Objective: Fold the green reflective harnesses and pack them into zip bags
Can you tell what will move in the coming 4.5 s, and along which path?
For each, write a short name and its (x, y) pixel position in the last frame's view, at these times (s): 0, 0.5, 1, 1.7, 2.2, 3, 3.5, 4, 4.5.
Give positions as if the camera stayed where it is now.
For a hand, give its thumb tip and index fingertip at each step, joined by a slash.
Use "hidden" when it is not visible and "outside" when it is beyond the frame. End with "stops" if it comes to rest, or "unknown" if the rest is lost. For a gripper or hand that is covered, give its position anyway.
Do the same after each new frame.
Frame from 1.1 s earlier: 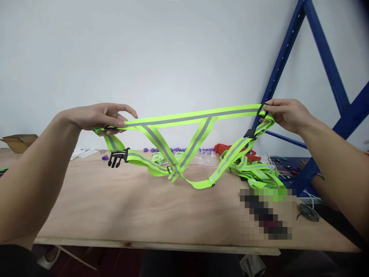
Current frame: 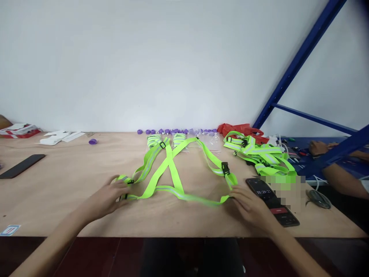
green reflective harness: (173, 173) (174, 175) (181, 183) (175, 183) (173, 183) (173, 181) stops
left hand: (129, 196)/(132, 194) (237, 243)/(236, 213) (247, 254)/(235, 215) (103, 188)/(99, 184) (102, 187)/(97, 190) (119, 189)/(108, 197) (123, 187)/(116, 189) (86, 174)/(86, 177) unknown
right hand: (234, 197)/(226, 195) (236, 182)/(241, 182) (247, 178)/(249, 178) (216, 213)/(212, 202) (217, 211)/(215, 198) (218, 213)/(215, 204) (218, 213)/(215, 209) (218, 210)/(216, 201) (220, 210)/(216, 198)

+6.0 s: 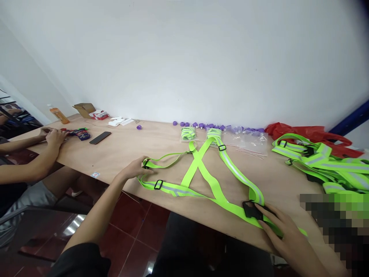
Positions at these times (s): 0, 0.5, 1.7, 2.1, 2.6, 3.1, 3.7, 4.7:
green reflective harness: (202, 172) (202, 172) (201, 171) (200, 170) (199, 173) (204, 172) (212, 175) (215, 183)
right hand: (260, 219)/(254, 205) (260, 219)/(254, 205) (261, 220)/(255, 205) (260, 220)/(254, 205) (261, 218)/(256, 205) (266, 205)/(261, 193) (246, 205)/(241, 191) (281, 229)/(275, 212)

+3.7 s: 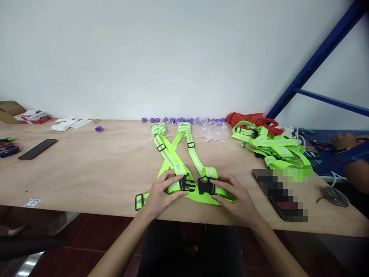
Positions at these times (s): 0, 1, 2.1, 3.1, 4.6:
green reflective harness: (182, 171) (186, 178) (186, 176) (182, 180) (190, 177)
left hand: (186, 192)/(185, 176) (153, 204)/(157, 189) (187, 213)/(197, 201) (212, 244)/(217, 203) (154, 195)/(152, 187)
right hand: (213, 192)/(208, 181) (240, 205)/(235, 191) (207, 174)/(201, 165) (163, 148)/(162, 145) (233, 163)/(236, 157)

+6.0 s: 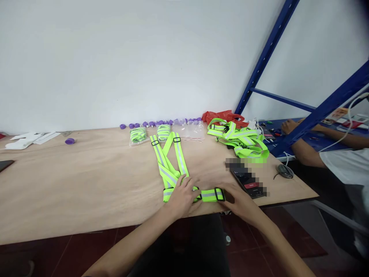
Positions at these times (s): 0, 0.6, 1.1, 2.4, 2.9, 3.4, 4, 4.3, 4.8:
green reflective harness: (179, 173) (176, 177) (170, 173) (180, 179) (180, 186) (178, 180) (182, 195) (182, 184) (182, 182)
left hand: (202, 200)/(202, 194) (195, 212)/(195, 194) (191, 219)/(190, 207) (173, 210)/(180, 203) (178, 215)/(182, 207) (177, 186)/(179, 183) (177, 218)/(183, 206) (177, 190)/(178, 192) (183, 197)/(180, 187)
right hand: (223, 198)/(215, 186) (217, 198)/(213, 185) (161, 208)/(159, 192) (188, 214)/(183, 200) (193, 215)/(183, 207) (186, 186)/(184, 178) (198, 216)/(187, 210) (191, 195)/(188, 189) (188, 194)/(187, 179)

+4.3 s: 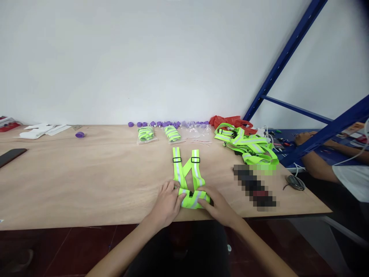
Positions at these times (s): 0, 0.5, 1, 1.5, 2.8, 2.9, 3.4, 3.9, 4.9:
green reflective harness: (189, 186) (189, 184) (191, 199) (191, 190) (197, 194) (195, 194) (188, 196) (186, 196) (187, 192)
left hand: (184, 192)/(184, 194) (189, 200)/(186, 189) (187, 214)/(189, 202) (186, 192)/(184, 192) (189, 183)/(194, 181) (190, 184)/(196, 181) (183, 174)/(185, 172) (187, 170)/(186, 169) (192, 136)/(192, 135)
right hand: (198, 198)/(195, 191) (194, 197)/(194, 181) (198, 213)/(195, 202) (197, 195)/(196, 191) (197, 189)/(197, 187) (196, 190)/(193, 188) (180, 206)/(183, 175) (181, 202)/(180, 183) (184, 204)/(182, 183)

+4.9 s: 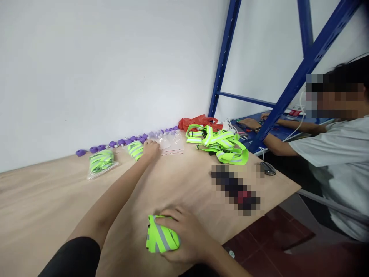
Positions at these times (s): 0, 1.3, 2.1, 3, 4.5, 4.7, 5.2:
green reflective harness: (162, 234) (202, 221) outside (192, 209) (171, 233) (166, 227) (166, 213)
clear zip bag: (163, 142) (138, 249) outside (158, 210) (169, 233) (165, 224) (166, 206)
left hand: (161, 148)/(162, 148) (165, 237)/(166, 212) outside/(198, 249) (194, 230)/(191, 188) (185, 228)/(187, 201) (178, 217)/(183, 191) (166, 190)/(175, 178)
right hand: (161, 256)/(153, 222) (199, 234)/(196, 206) outside/(197, 272) (191, 223)/(192, 198) (181, 213)/(183, 206) (177, 200)/(173, 197) (179, 190)/(177, 168)

